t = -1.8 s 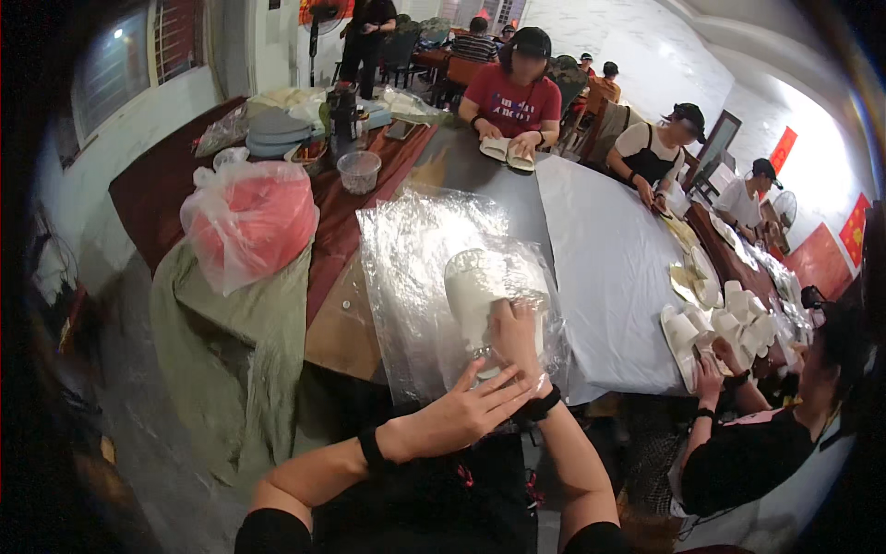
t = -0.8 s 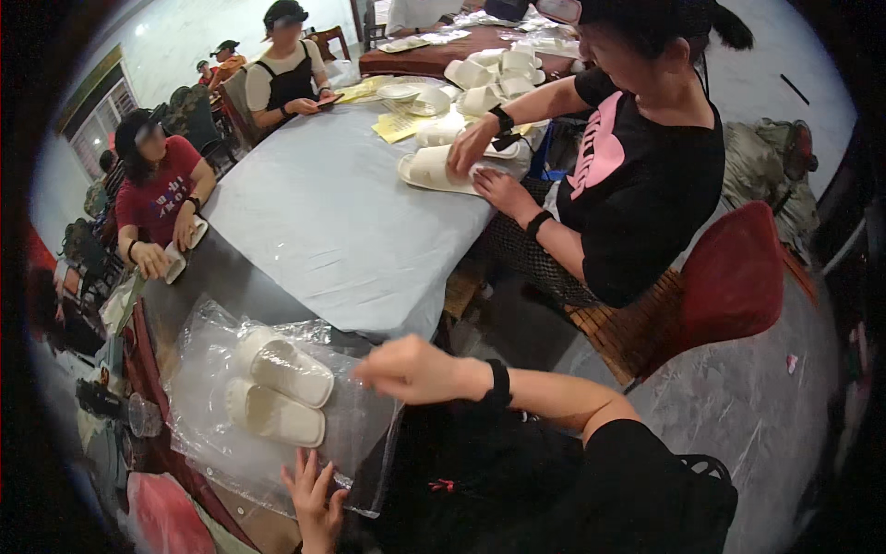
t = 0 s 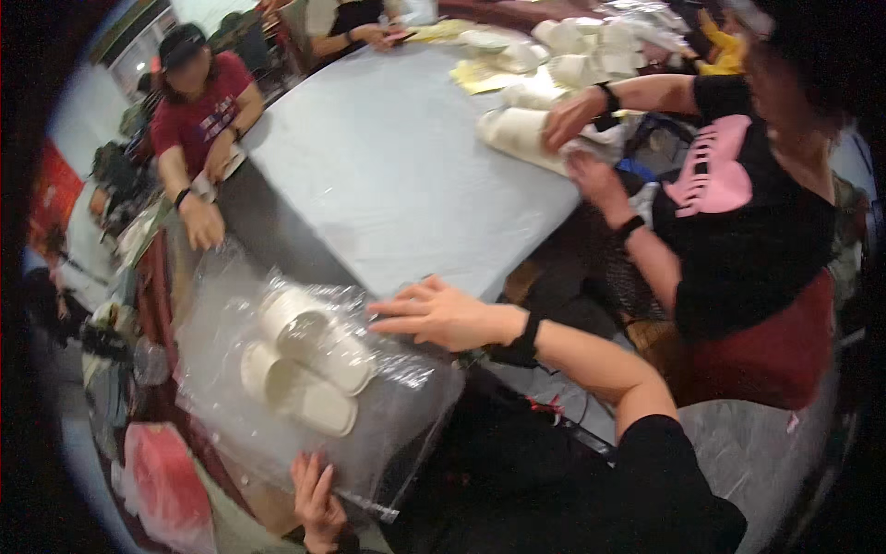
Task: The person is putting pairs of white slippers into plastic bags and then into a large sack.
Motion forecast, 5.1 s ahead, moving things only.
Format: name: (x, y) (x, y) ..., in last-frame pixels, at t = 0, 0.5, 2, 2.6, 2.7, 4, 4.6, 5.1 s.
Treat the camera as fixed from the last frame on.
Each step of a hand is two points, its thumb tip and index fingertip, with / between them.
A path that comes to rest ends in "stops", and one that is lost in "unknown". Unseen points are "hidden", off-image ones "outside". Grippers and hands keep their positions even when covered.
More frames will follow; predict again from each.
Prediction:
pair of white slippers: (309, 360) (309, 360) (316, 378) outside outside (317, 532) hidden hidden
clear plastic bag: (325, 381) (325, 379) (318, 399) outside outside (320, 535) hidden hidden
large green woven sack: (269, 553) (269, 553) (269, 553) (269, 553) (269, 553) (269, 553) (253, 544) (254, 523)
left hand: (325, 488)/(331, 463) (344, 483)/(340, 459) (362, 438)/(310, 406) outside outside (357, 482)/(335, 471) (324, 515)/(309, 513) (301, 509)/(289, 499)
right hand: (427, 338)/(380, 329) (446, 331)/(382, 348) (362, 359)/(358, 356) (391, 341)/(379, 338) (392, 344)/(381, 342) (413, 317)/(400, 318) (383, 371)/(366, 366) (388, 368)/(376, 365)

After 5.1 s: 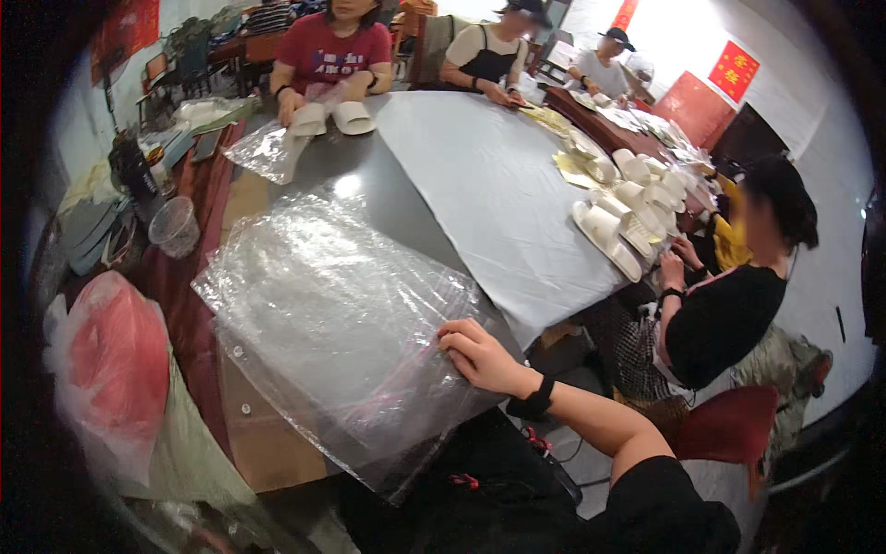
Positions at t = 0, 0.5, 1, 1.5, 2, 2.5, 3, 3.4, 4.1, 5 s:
pair of white slippers: hidden hidden hidden hidden (600, 224) (600, 224) (600, 224) (600, 224) (600, 224) (443, 223)
large green woven sack: (194, 478) (184, 505) (214, 508) (208, 531) stops
left hand: (226, 484)/(213, 467) (211, 499)/(198, 483) outside (224, 552)/(199, 548) (351, 459)/(364, 430) (350, 422)/(359, 384) (355, 421)/(349, 384) (360, 427)/(350, 393) (376, 426)/(366, 393) (365, 434)/(375, 428)
right hand: (451, 354)/(445, 347) (451, 357)/(444, 350) (462, 343)/(452, 337) (453, 341)/(444, 330) (424, 344)/(425, 321) (416, 349)/(416, 329) (416, 350)/(415, 328) (419, 357)/(418, 335) (509, 242)/(502, 221) (458, 227)/(438, 215)

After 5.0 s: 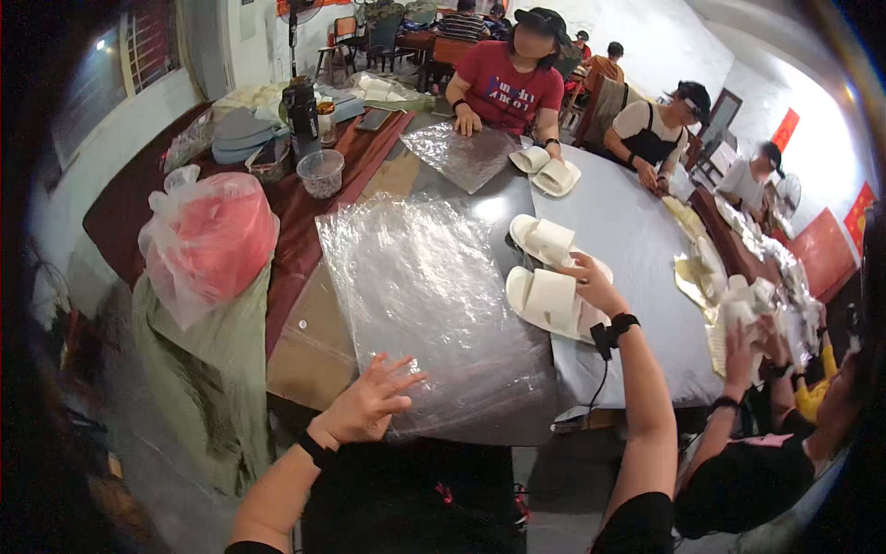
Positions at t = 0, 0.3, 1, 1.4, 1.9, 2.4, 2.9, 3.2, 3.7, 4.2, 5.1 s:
pair of white slippers: (556, 277) (551, 276) (591, 337) (589, 332) (569, 408) (498, 438) (495, 431) (475, 415) (459, 343) (456, 353) (466, 354)
clear plastic bag: (429, 312) (429, 312) (429, 312) (430, 316) (428, 311) (424, 307) (424, 314) (424, 324) (455, 354) (463, 358) (463, 380)
left hand: (390, 407)/(402, 407) (392, 410)/(411, 411) (399, 396)/(426, 386) (398, 389)/(429, 372) (399, 385)/(425, 360) (410, 412)/(433, 379) (430, 412)/(457, 381) (453, 440)/(484, 411) (462, 457)/(500, 432) (438, 459)/(479, 439) (378, 439)/(421, 428)
right hand: (567, 286)/(555, 268) (550, 280)/(542, 266) (606, 342)/(609, 318) (590, 344)/(588, 336) (587, 438)/(579, 410) (515, 455)/(510, 446) (499, 439)/(495, 425) (483, 417)/(487, 408) (460, 353)/(470, 347) (450, 415)/(441, 374) (503, 460)/(507, 450)

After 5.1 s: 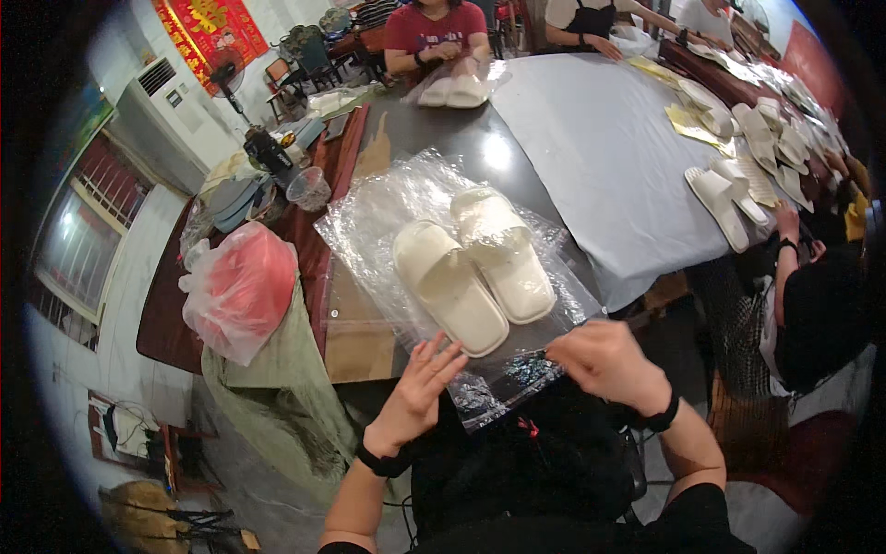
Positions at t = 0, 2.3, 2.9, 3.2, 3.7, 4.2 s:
pair of white slippers: (473, 271) (435, 295) (232, 459) (294, 452) (270, 399) (243, 420)
clear plastic bag: (485, 298) (450, 308) (224, 460) (294, 449) (268, 394) (241, 419)
left hand: (437, 388)/(467, 360) (441, 337)/(433, 304) (249, 496)/(240, 486) (282, 470)/(285, 462) (294, 407)/(279, 404) (271, 430)/(253, 424)
right hand: (553, 363)/(554, 351) (574, 260)/(556, 241) (556, 265)/(556, 268) (558, 268)/(556, 269) (561, 266)/(563, 266) (563, 266)/(565, 266)

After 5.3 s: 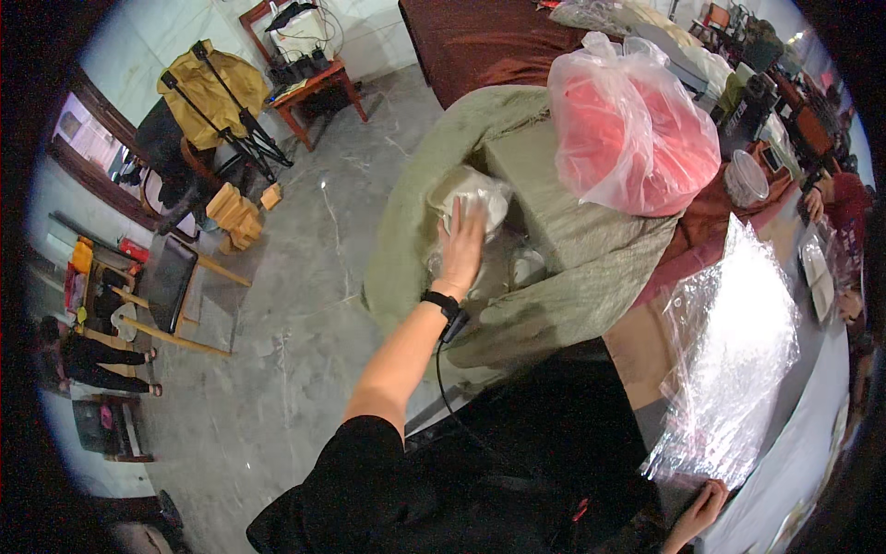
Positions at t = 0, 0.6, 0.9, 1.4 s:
pair of white slippers: (471, 205) (495, 239) (489, 245) (481, 239)
clear plastic bag: (471, 208) (497, 241) (491, 248) (482, 243)
left hand: (469, 244)/(483, 209) (493, 283)/(502, 257) (503, 293)/(505, 264) (459, 306)/(461, 268)

